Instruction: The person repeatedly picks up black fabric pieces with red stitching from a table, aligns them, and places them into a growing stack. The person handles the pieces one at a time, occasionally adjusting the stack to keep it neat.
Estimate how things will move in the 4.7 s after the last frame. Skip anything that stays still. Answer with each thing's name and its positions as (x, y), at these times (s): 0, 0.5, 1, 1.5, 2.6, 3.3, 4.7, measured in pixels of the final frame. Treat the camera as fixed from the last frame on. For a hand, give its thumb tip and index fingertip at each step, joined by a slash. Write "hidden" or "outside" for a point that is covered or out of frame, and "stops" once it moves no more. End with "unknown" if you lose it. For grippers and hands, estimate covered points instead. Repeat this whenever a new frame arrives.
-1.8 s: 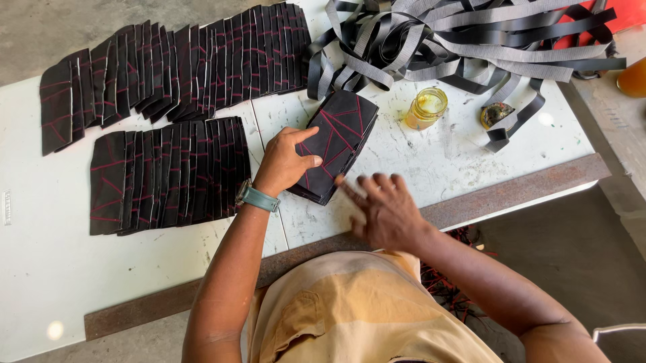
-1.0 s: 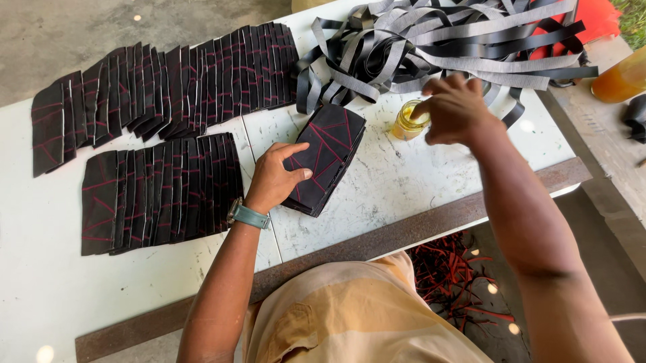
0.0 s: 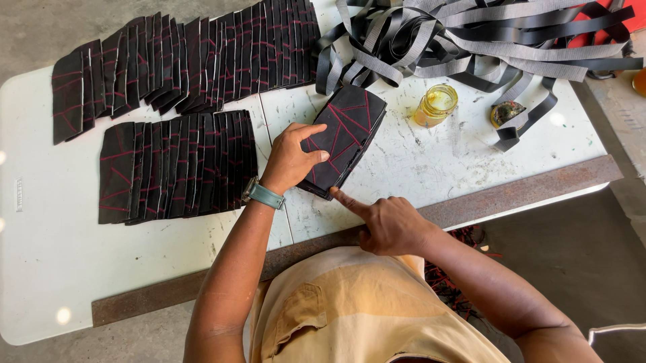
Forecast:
black fabric piece with red stitching: (342, 139) (340, 144) (345, 142) (346, 142) (241, 78) (93, 163) (121, 162)
left hand: (326, 156)/(324, 126) (321, 162)/(321, 132) (322, 162)/(323, 130) (323, 163)/(323, 132) (228, 126)/(210, 100) (88, 177)/(80, 165) (340, 135)/(326, 99)
right hand: (373, 231)/(338, 183) (393, 193)/(380, 148) (405, 158)/(387, 115) (393, 170)/(372, 136) (375, 166)/(385, 101) (381, 159)/(388, 109) (486, 132)/(464, 102)

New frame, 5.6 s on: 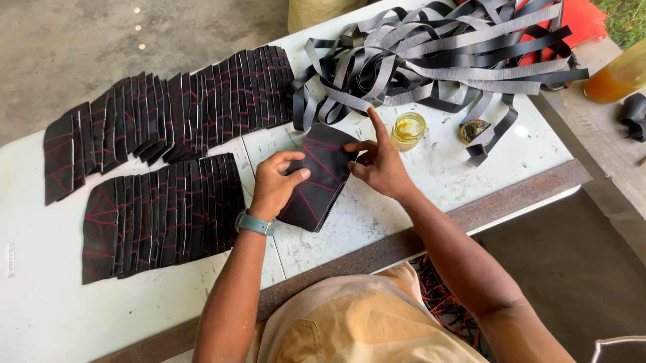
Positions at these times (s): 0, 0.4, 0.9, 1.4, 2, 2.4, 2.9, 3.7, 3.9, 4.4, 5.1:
black fabric piece with red stitching: (318, 176) (241, 133) (315, 174) (316, 173) (316, 173) (314, 174) (314, 173) stops
left hand: (307, 173)/(303, 155) (239, 152)/(226, 142) (306, 177)/(301, 147) (308, 180)/(304, 149) (307, 179)/(304, 149) (305, 178)/(303, 147) (307, 179)/(303, 148) (307, 177)/(305, 157) stops
right hand: (350, 169)/(373, 108) (338, 165)/(369, 103) (374, 181)/(364, 136) (365, 172)/(356, 133) (362, 201)/(348, 154) (348, 229)/(330, 196) (351, 204)/(340, 166) (415, 149)/(414, 129) (412, 145)/(411, 133) (419, 155)/(398, 134) (359, 246)/(328, 192)

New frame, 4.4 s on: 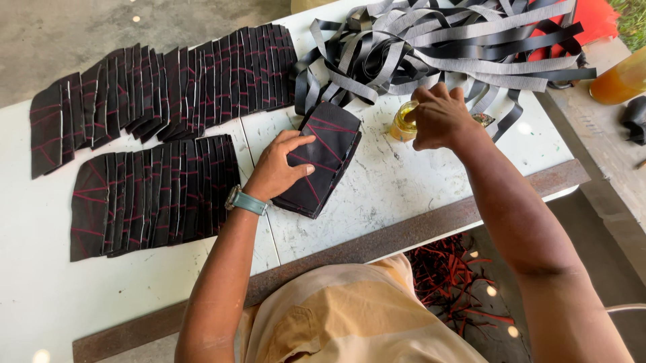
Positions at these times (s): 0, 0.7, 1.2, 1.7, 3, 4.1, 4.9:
black fabric piece with red stitching: (320, 158) (316, 154) (316, 154) (315, 155) (321, 153) (325, 155) (299, 136)
left hand: (311, 169)/(313, 138) (310, 167)/(310, 140) (310, 166)/(310, 140) (309, 167)/(308, 140) (311, 171)/(330, 158) (315, 168)/(290, 141) (275, 146)/(262, 121)
right hand: (424, 147)/(404, 124) (360, 235)/(331, 179) (349, 247)/(316, 204) (344, 240)/(314, 214) (360, 167)/(334, 117) (377, 160)/(364, 118) (374, 183)/(395, 125)

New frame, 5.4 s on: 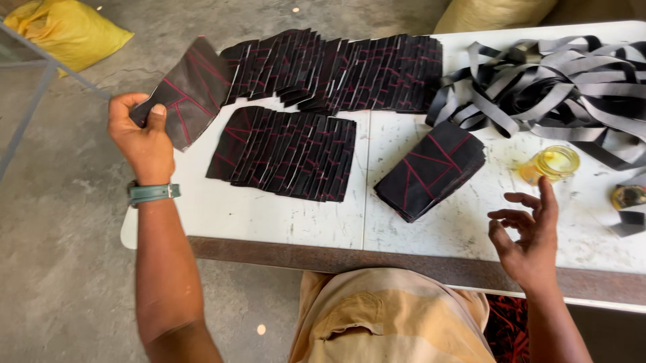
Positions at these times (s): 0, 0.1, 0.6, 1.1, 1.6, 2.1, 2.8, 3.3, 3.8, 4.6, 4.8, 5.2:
black fabric piece with red stitching: (189, 94) (183, 110) (214, 130) (207, 138) (232, 145) stops
left hand: (164, 106)/(149, 98) (164, 118)/(146, 112) (198, 144)/(189, 141) (196, 154)/(183, 153) (206, 153)/(191, 150) (339, 149)/(332, 133) (431, 178)/(425, 143) (428, 185)/(441, 156) stops
right hand: (495, 226)/(547, 178) (492, 225)/(540, 177) (485, 223)/(523, 177) (483, 221)/(507, 179) (600, 207)/(625, 165) (564, 192)/(560, 159) (593, 213)/(586, 179) (509, 218)/(510, 160) (503, 208)/(506, 154) (457, 255)/(447, 205) (452, 244)/(462, 193) (450, 243)/(448, 204)

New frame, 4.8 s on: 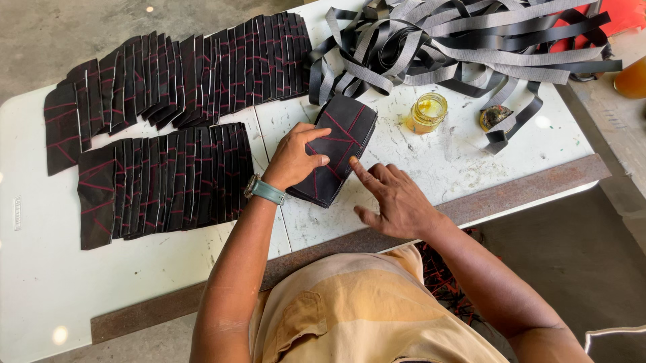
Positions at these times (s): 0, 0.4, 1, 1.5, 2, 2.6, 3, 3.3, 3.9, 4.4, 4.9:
left hand: (326, 162)/(327, 132) (325, 162)/(327, 132) (325, 159)/(326, 128) (324, 160)/(326, 129) (323, 160)/(324, 129) (323, 161)/(325, 131) (323, 163)/(324, 132) (324, 164)/(326, 132) (324, 163)/(325, 133) (323, 161)/(316, 121) (328, 156)/(326, 140)
right hand: (360, 211)/(353, 161) (360, 211)/(346, 175) (438, 133)/(435, 112) (456, 133)/(438, 107) (366, 229)/(340, 180) (357, 228)/(334, 192) (388, 195)/(371, 153) (393, 164)/(384, 115) (389, 156)/(379, 112) (373, 202)/(355, 171) (383, 165)/(407, 105)

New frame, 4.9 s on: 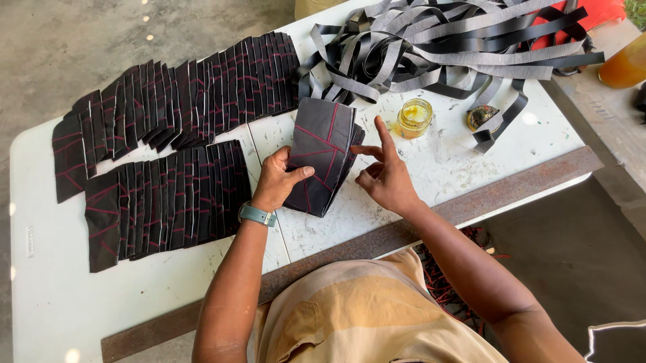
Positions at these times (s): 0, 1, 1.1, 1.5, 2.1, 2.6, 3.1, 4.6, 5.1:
black fabric piece with red stitching: (319, 155) (259, 95) (205, 64) (118, 175) (56, 221) (68, 226) (93, 227) stops
black fabric piece with red stitching: hidden (324, 162) (324, 162) (324, 162) (314, 160) (311, 156) (312, 160) (325, 168) (328, 160)
left hand: (314, 170)/(311, 155) (246, 104)/(248, 93) (205, 103)/(196, 80) (69, 167)/(49, 148) (44, 248)/(25, 253) (65, 245)/(46, 253) (62, 247)/(38, 253) (314, 165)/(311, 142) (321, 169)/(316, 143)
right hand: (368, 176)/(385, 117) (336, 187)/(365, 125) (338, 187)/(364, 123) (339, 181)/(362, 125) (330, 176)/(346, 118) (333, 175)/(345, 120) (379, 158)/(388, 114) (426, 171)/(401, 109) (384, 163)/(369, 120)

